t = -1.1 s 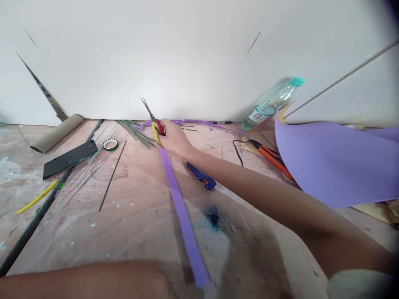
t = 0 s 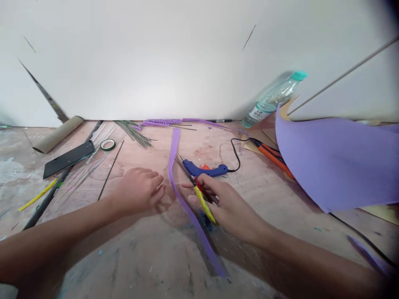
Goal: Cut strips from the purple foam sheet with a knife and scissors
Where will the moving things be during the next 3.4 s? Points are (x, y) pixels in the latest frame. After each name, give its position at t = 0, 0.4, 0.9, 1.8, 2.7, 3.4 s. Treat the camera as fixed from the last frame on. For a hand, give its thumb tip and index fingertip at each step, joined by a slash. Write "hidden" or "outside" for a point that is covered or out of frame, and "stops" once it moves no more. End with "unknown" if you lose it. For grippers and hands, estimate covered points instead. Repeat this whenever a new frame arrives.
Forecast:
scissors with red and yellow handles: (198, 189) (189, 215) (171, 250) (171, 274) (159, 130) (155, 124)
long purple foam strip: (181, 198) (162, 190) (155, 190) (156, 168) (156, 193) (160, 210)
left hand: (163, 185)/(154, 191) (169, 168)/(159, 169) (166, 177)/(157, 171) (158, 138)/(155, 137) (170, 198)/(161, 214) (170, 209)/(161, 239)
right hand: (186, 200)/(202, 201) (184, 225)/(195, 223) (187, 253)/(177, 245) (183, 262)/(181, 259) (143, 147)/(154, 143) (152, 135)/(162, 136)

